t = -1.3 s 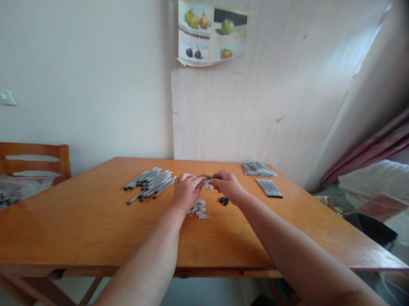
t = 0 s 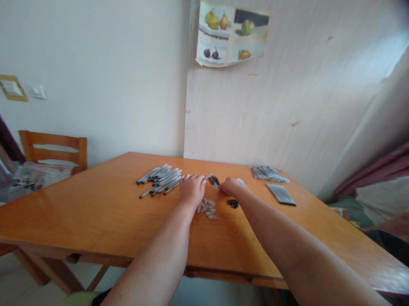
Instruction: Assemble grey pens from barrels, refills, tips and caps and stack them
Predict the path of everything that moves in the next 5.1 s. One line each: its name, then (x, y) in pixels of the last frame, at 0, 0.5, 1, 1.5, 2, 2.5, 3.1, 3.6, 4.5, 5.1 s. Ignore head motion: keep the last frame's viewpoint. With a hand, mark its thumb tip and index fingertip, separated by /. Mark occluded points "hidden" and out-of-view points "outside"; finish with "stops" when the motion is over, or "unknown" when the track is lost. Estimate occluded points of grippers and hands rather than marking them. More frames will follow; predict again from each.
translucent grey pen barrel: (206, 177) (205, 177) (205, 176) (204, 177) (206, 179) (212, 182) (212, 183) (213, 181) (213, 182) (219, 185)
black ink refill: (217, 181) (219, 178) (232, 168) (230, 174) (229, 177) (217, 182) hidden hidden hidden hidden
small black pen tip: hidden hidden hidden hidden hidden hidden hidden (236, 201) (231, 192) (232, 184)
left hand: (205, 182)/(205, 183) (204, 182)/(204, 183) (203, 182)/(203, 182) (202, 182)/(203, 180) (204, 184)/(206, 181) (213, 186)/(215, 184) (213, 187)/(215, 184) (211, 186)/(213, 183) (213, 186)/(215, 183) (216, 189)/(219, 185)
right hand: (221, 189)/(224, 190) (224, 184)/(227, 186) (242, 176)/(241, 181) (247, 174)/(247, 182) (243, 176)/(243, 183) (233, 181)/(231, 184) (233, 183)/(226, 182) (242, 203)/(237, 204) (234, 197)/(232, 196) (234, 186)/(234, 184)

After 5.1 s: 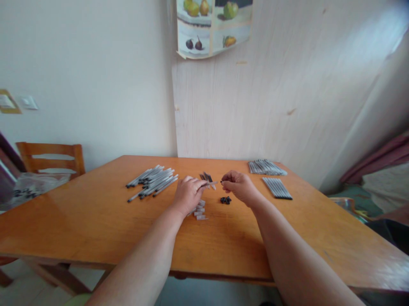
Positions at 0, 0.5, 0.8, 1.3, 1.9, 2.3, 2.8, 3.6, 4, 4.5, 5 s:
right hand: (223, 184)/(223, 182) (223, 185)/(222, 183) (222, 185)/(221, 184) (221, 186)/(220, 183) (220, 186)/(220, 184) (220, 183)/(222, 189) (220, 177)/(223, 192) (219, 180)/(223, 193) (220, 182)/(220, 186) (221, 178)/(222, 190) (220, 180)/(220, 185)

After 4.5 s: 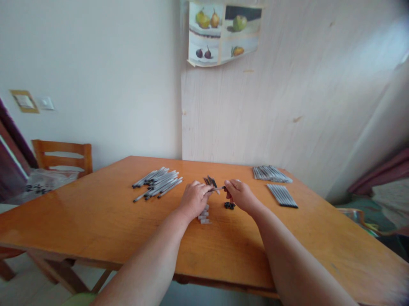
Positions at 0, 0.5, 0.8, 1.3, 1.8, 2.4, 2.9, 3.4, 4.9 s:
translucent grey pen barrel: (214, 190) (214, 190) (215, 189) (214, 189) (215, 189) (215, 188) (215, 189) (214, 189) (201, 174)
small black pen tip: (225, 188) (224, 186) (225, 185) (225, 184) (224, 183) (224, 184) (225, 184) (225, 184) (203, 164)
left hand: (212, 193)/(215, 190) (212, 193)/(215, 192) (212, 192)/(214, 193) (213, 192)/(214, 193) (212, 193)/(212, 193) (212, 193)/(213, 196) (212, 194)/(213, 194) (213, 193)/(213, 198) (203, 182)/(203, 183)
right hand: (226, 182)/(227, 194) (225, 185)/(224, 189) (226, 183)/(225, 186) (225, 182)/(225, 186) (225, 182)/(225, 187) (225, 180)/(225, 185) (225, 180)/(225, 186) (226, 179)/(226, 185) (215, 201)/(215, 203)

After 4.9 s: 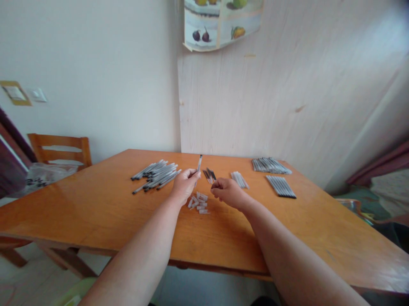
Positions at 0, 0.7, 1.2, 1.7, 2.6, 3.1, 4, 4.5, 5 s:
translucent grey pen barrel: (199, 166) (193, 164) (192, 163) (190, 163) (188, 166) (191, 168) (193, 171) (193, 172) (196, 169)
small black pen tip: (201, 156) (193, 153) (191, 152) (189, 152) (178, 160) (182, 161) (182, 165) (182, 164) (185, 158)
clear pen cap: (204, 212) (204, 212) (203, 217) (201, 208) (210, 180) stops
left hand: (201, 174)/(201, 175) (196, 169)/(195, 171) (196, 168)/(195, 171) (195, 168)/(194, 170) (198, 169)/(195, 172) (201, 171)/(198, 173) (203, 173)/(200, 175) stops
right hand: (213, 192)/(213, 194) (207, 217)/(208, 215) (210, 219)/(207, 219) (209, 210)/(204, 211) (212, 182)/(210, 183) stops

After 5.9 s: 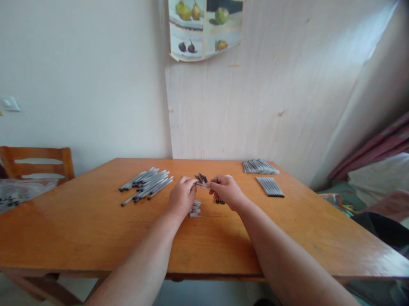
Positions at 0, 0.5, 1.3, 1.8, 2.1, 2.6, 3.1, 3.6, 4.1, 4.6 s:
translucent grey pen barrel: (201, 184) (204, 185) (243, 167) (259, 179) (260, 183) stops
left hand: (196, 186)/(200, 183) (195, 185)/(197, 175) (182, 182)/(181, 178) (182, 182)/(181, 178) (182, 182)/(181, 179) stops
right hand: (207, 184)/(210, 188) (211, 188)/(214, 194) (251, 174)/(251, 180) (267, 186)/(268, 190) (266, 190)/(268, 192) (274, 188)/(273, 191) (266, 191)/(269, 192) (265, 190)/(268, 193) (259, 186)/(261, 190) (242, 189)/(244, 191)

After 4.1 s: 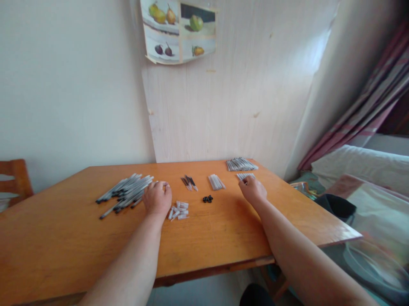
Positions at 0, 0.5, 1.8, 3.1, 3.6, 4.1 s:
translucent grey pen barrel: (220, 181) (220, 181) (198, 182) (179, 180) stops
black ink refill: (193, 182) (193, 182) (193, 182) (193, 182) (193, 183) (194, 171)
left hand: (167, 186)/(167, 186) (167, 186)/(167, 187) (185, 188)/(184, 175) (176, 186)/(176, 184) stops
right hand: (241, 182)/(243, 186) (226, 187)/(229, 188) (210, 189)/(211, 192) unknown

